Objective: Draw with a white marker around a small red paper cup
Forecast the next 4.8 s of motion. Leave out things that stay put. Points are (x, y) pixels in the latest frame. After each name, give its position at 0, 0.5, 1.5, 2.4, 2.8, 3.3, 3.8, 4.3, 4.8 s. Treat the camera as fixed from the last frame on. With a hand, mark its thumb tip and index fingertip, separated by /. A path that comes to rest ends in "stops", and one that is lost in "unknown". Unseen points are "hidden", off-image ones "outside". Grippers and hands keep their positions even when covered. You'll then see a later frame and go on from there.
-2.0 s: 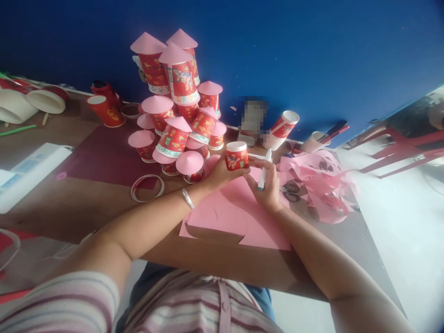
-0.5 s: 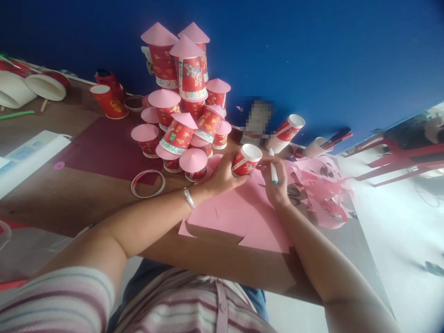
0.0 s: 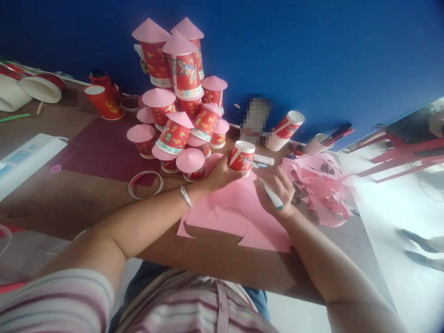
white marker with teal end: (271, 193) (262, 193) (258, 192) (257, 193) (261, 193) (262, 191) (267, 188) (274, 186) (276, 185)
left hand: (249, 171)/(243, 158) (249, 175)/(244, 159) (248, 176)/(244, 161) (250, 175)/(244, 159) (249, 176)/(245, 162) (251, 176)/(246, 162) (255, 176)/(251, 162) (250, 175)/(249, 167) (250, 175)/(250, 166)
right hand: (255, 180)/(252, 170) (250, 182)/(249, 175) (252, 180)/(246, 177) (250, 182)/(245, 180) (251, 180)/(249, 175) (252, 178)/(249, 174) (256, 176)/(254, 173) (261, 172)/(260, 170) (263, 171)/(262, 169)

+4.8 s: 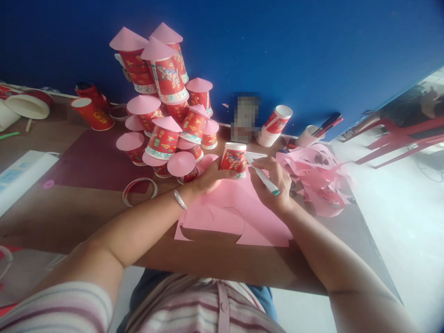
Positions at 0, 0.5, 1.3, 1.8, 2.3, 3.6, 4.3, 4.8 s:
white marker with teal end: (266, 181) (269, 180) (269, 183) (264, 191) (246, 196) (251, 192) (256, 188) (258, 184)
right hand: (253, 168)/(251, 166) (254, 167)/(253, 167) (252, 170)/(252, 173) (248, 176)/(246, 178) (241, 184)/(232, 182) (246, 180)/(235, 178) (247, 176)/(241, 174) (247, 173)/(244, 172)

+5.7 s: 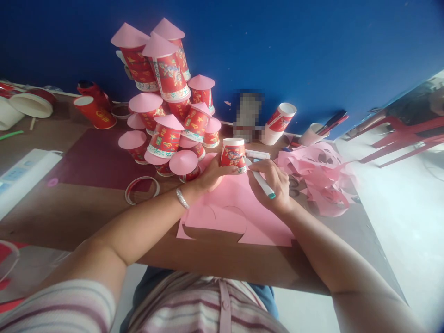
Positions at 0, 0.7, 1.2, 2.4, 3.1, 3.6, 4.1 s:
white marker with teal end: (263, 183) (262, 185) (262, 185) (257, 191) (268, 182) (267, 181) (263, 185)

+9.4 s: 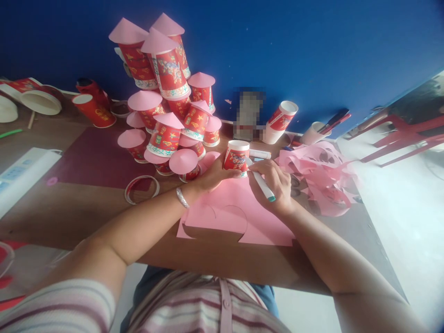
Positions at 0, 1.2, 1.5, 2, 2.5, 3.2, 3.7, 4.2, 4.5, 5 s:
white marker with teal end: (263, 186) (254, 192) (262, 187) (262, 184) (258, 187) (254, 191) (260, 189) (260, 185) (258, 186) (255, 190)
right hand: (251, 172)/(248, 171) (249, 180)/(240, 177) (252, 174)/(248, 172) (252, 171)/(247, 168) (249, 175)/(243, 173) (248, 178)/(241, 177) (250, 176)/(243, 175) (250, 172)/(245, 170) (251, 174)/(244, 173) (246, 178)/(240, 176)

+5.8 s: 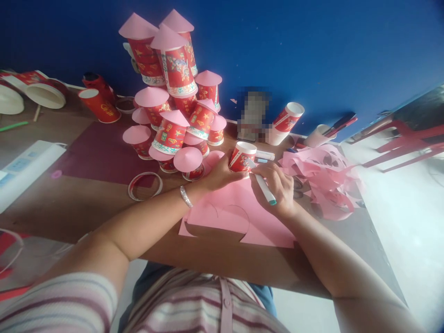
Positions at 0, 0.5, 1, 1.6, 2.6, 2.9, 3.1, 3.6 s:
white marker with teal end: (265, 189) (262, 188) (257, 191) (261, 189) (267, 193) (275, 186) stops

